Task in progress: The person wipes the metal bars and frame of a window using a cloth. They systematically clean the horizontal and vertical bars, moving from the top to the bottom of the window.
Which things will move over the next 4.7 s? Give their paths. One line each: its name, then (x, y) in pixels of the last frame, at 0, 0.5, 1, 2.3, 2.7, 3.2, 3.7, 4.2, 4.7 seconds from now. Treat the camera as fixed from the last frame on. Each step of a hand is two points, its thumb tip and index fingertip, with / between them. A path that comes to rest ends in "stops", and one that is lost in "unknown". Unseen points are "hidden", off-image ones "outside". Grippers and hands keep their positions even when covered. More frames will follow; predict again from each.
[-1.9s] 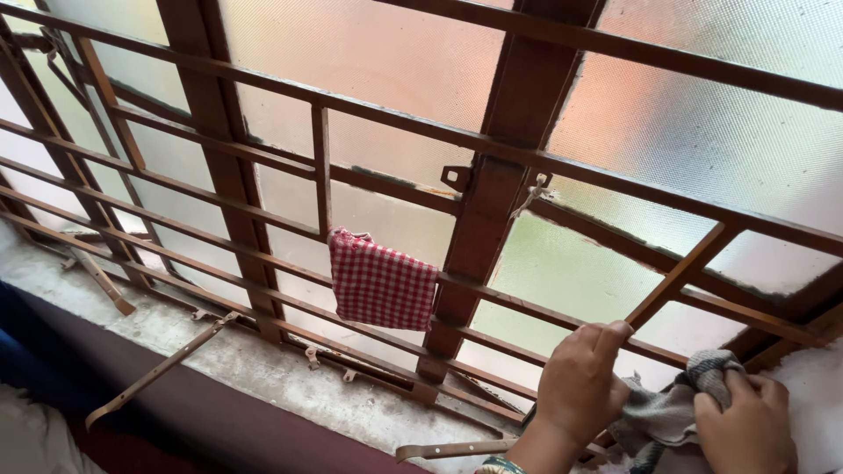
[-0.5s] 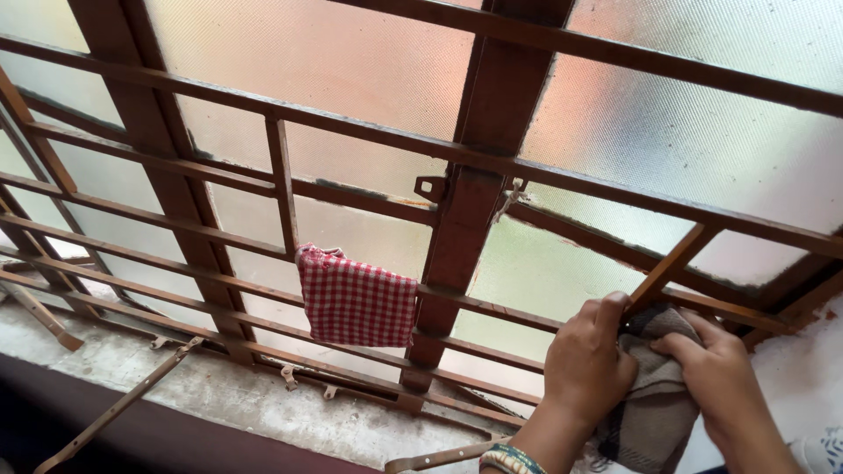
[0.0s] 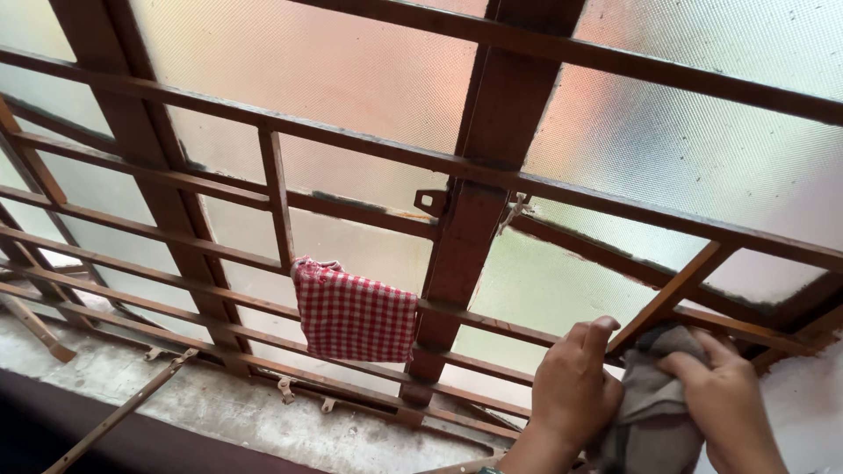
grey cleaning cloth: (655, 402) (648, 385) (594, 395) (533, 386) (515, 384) (511, 368) (492, 377) (513, 381) (509, 388)
black phone-like device: hidden hidden (479, 423) (401, 410) (388, 395) (389, 388) (372, 384) stops
left hand: (602, 370)/(609, 320) (590, 367)/(595, 317) (564, 379)/(577, 332) (473, 352)/(473, 302) (461, 333)/(460, 287) (467, 331)/(468, 283) (445, 325)/(447, 278) stops
right hand: (666, 357)/(660, 341) (658, 380)/(678, 342) (592, 373)/(610, 341) (536, 350)/(557, 327) (521, 343)/(534, 317) (522, 340)/(535, 316) (499, 336)/(505, 320) (522, 346)/(537, 322) (526, 353)/(540, 326)

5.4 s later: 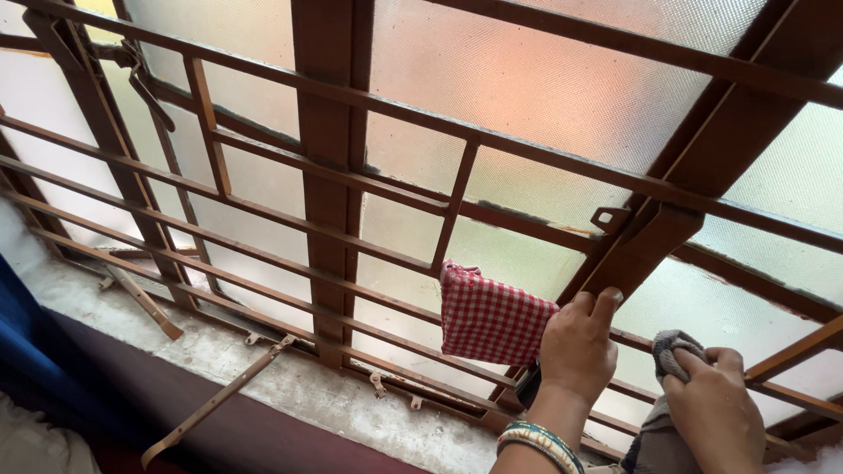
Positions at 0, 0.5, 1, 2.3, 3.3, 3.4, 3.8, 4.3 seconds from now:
grey cleaning cloth: (665, 411) (659, 415) (672, 435) (668, 426) (638, 452) (641, 444) (623, 376) (583, 433)
black phone-like device: (528, 384) (531, 388) (539, 395) (566, 435) (525, 444) (526, 431) (525, 356) (504, 428)
left hand: (603, 338)/(612, 295) (603, 338)/(616, 298) (609, 339)/(622, 299) (644, 393)/(646, 359) (581, 410)/(582, 390) (580, 401)/(581, 378) (572, 333)/(572, 301) (557, 387)/(558, 364)
right hand: (671, 380)/(683, 354) (670, 380)/(683, 353) (677, 384)/(683, 355) (670, 383)/(695, 362) (644, 408)/(654, 377) (645, 397)/(652, 367) (632, 334)/(641, 306) (591, 395)/(599, 375)

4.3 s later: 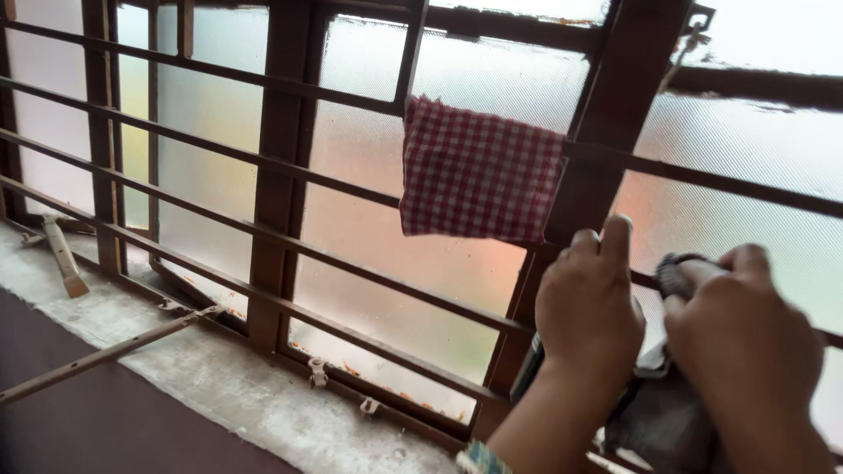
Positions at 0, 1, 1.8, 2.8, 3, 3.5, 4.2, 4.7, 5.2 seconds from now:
grey cleaning cloth: (665, 382) (699, 430) (715, 440) (779, 469) (814, 470) outside outside outside outside
black phone-like device: (527, 369) (533, 376) (529, 380) (581, 422) (629, 446) (682, 451) outside outside outside
left hand: (611, 285)/(611, 231) (636, 318)/(640, 261) (628, 312)/(627, 255) (676, 347)/(683, 299) (756, 390)/(766, 340) (797, 378)/(804, 333) outside outside outside
right hand: (669, 301)/(676, 278) (720, 345)/(751, 318) (730, 353)/(764, 323) (791, 378)/(823, 345) (820, 396)/outside outside outside outside outside

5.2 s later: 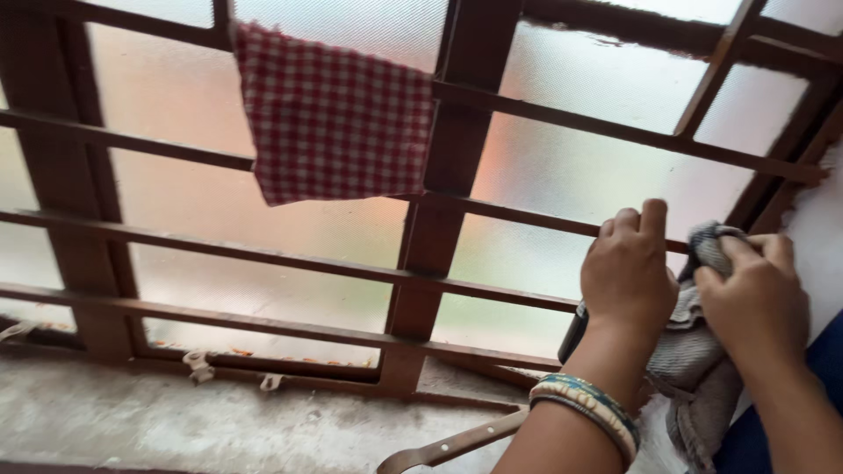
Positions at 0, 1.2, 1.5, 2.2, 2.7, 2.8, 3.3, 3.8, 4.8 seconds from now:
grey cleaning cloth: (694, 345) (726, 321) (740, 339) (726, 324) (759, 280) (757, 272) (745, 269) (735, 269) (696, 260)
black phone-like device: (573, 333) (568, 335) (571, 334) (595, 336) (598, 336) (598, 336) (599, 330) hidden hidden
left hand: (653, 258)/(653, 219) (650, 260)/(653, 226) (649, 257)/(655, 221) (686, 269)/(685, 227) (686, 266)/(684, 223) (681, 269)/(681, 226) (681, 269)/(682, 223) (714, 238)/(710, 179) (654, 203)/(645, 141)
right hand: (704, 273)/(727, 245) (759, 247)/(790, 250) (756, 262)/(795, 252) (743, 254)/(788, 243) (806, 210)/outside (785, 203)/(838, 183) (769, 199)/(812, 164) (734, 197)/(766, 152) (705, 178)/(722, 138)

